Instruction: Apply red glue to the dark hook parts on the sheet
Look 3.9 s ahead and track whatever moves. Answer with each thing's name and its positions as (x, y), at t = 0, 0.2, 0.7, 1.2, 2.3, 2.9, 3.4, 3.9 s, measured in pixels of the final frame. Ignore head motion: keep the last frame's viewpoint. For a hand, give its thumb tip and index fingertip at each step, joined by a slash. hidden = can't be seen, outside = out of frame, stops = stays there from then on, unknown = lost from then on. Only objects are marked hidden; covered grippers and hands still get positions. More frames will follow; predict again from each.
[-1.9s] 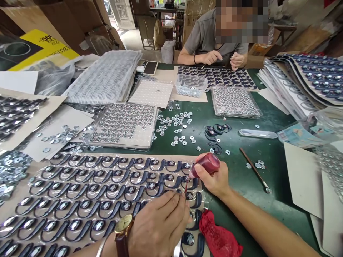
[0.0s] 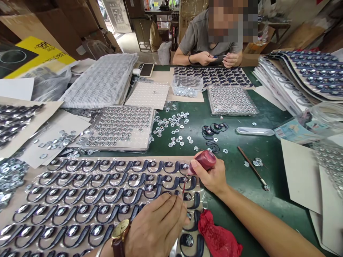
red glue squeeze bottle: (204, 162) (205, 162) (205, 163) (203, 166) (201, 152) (203, 152) (204, 152) hidden
thin metal tweezers: (179, 216) (179, 216) (172, 213) (158, 195) (181, 199) (181, 199) (181, 199) (177, 197)
left hand: (183, 224)/(189, 207) (183, 223)/(189, 208) (178, 211)/(187, 203) (171, 190)/(177, 189) (186, 203)/(189, 189) (185, 202)/(189, 189) (186, 203)/(189, 189) (184, 195)/(188, 189)
right hand: (193, 162)/(195, 163) (195, 161)/(197, 168) (195, 162)/(197, 171) (193, 166)/(195, 168) (190, 153)/(193, 152) (193, 150)/(195, 151) (194, 150)/(196, 152) unknown

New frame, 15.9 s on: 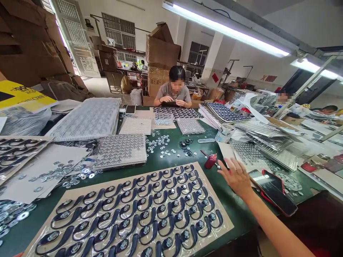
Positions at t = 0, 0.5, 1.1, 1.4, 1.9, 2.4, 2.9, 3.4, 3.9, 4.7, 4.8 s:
red glue squeeze bottle: (211, 161) (190, 141) (128, 160) (121, 171) (126, 160) (126, 166) (124, 173) (125, 171) stops
thin metal tweezers: hidden hidden hidden (25, 250) (72, 219) (100, 200) (106, 199) stops
cardboard sheet of dark hook parts: (144, 212) (154, 204) (168, 195) stops
right hand: (223, 172)/(217, 164) (189, 142)/(188, 139) (124, 155)/(125, 169) (123, 162)/(113, 175) (119, 160)/(120, 166) (116, 168)/(119, 169) (112, 181)/(116, 178) (114, 177)/(119, 176) stops

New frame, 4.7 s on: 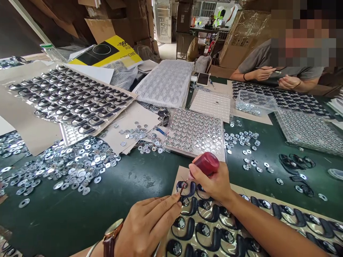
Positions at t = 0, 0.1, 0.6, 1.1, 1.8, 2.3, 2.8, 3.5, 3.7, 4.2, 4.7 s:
red glue squeeze bottle: (204, 165) (204, 165) (204, 165) (205, 166) (208, 164) (210, 182) (204, 188) (208, 183) (209, 183) (208, 184) (210, 186)
thin metal tweezers: (177, 196) (178, 196) (172, 199) (153, 205) (153, 199) (180, 221) (180, 219) (180, 216) (179, 216) (175, 217) (151, 220)
left hand: (165, 222)/(182, 208) (164, 223)/(182, 208) (165, 214)/(181, 205) (165, 200)/(177, 195) (164, 197)/(174, 192) outside/(185, 243) outside/(187, 244) (165, 253)/(183, 236) (160, 249)/(183, 234) (163, 238)/(182, 228) (164, 218)/(175, 214)
right hand: (191, 166)/(193, 167) (190, 166)/(192, 167) (191, 166)/(194, 174) (191, 167)/(193, 175) (192, 168)/(194, 170) (196, 184)/(197, 182) (188, 195)/(191, 188) (193, 186)/(195, 191) (193, 186)/(195, 190) (192, 189)/(194, 190) (194, 191)/(195, 188)

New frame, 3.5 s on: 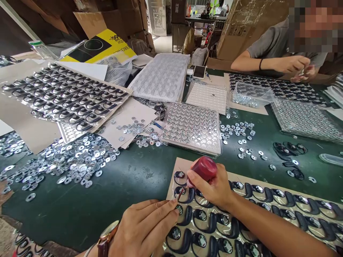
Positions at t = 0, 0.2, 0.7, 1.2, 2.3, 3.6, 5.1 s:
red glue squeeze bottle: (203, 171) (203, 171) (203, 171) (204, 173) (199, 193) (202, 191) (200, 218)
thin metal tweezers: (176, 201) (176, 201) (172, 202) (149, 205) (173, 228) (171, 224) outside
left hand: (163, 232)/(179, 217) (159, 229)/(179, 216) (161, 220)/(178, 211) (161, 202)/(172, 199) outside/(177, 254) outside/(172, 246) outside
right hand: (188, 173)/(191, 179) (188, 174)/(191, 178) (187, 176)/(189, 178) (189, 178)/(190, 176) (183, 202)/(186, 196) (186, 197)/(188, 194) (184, 230)/(185, 214)

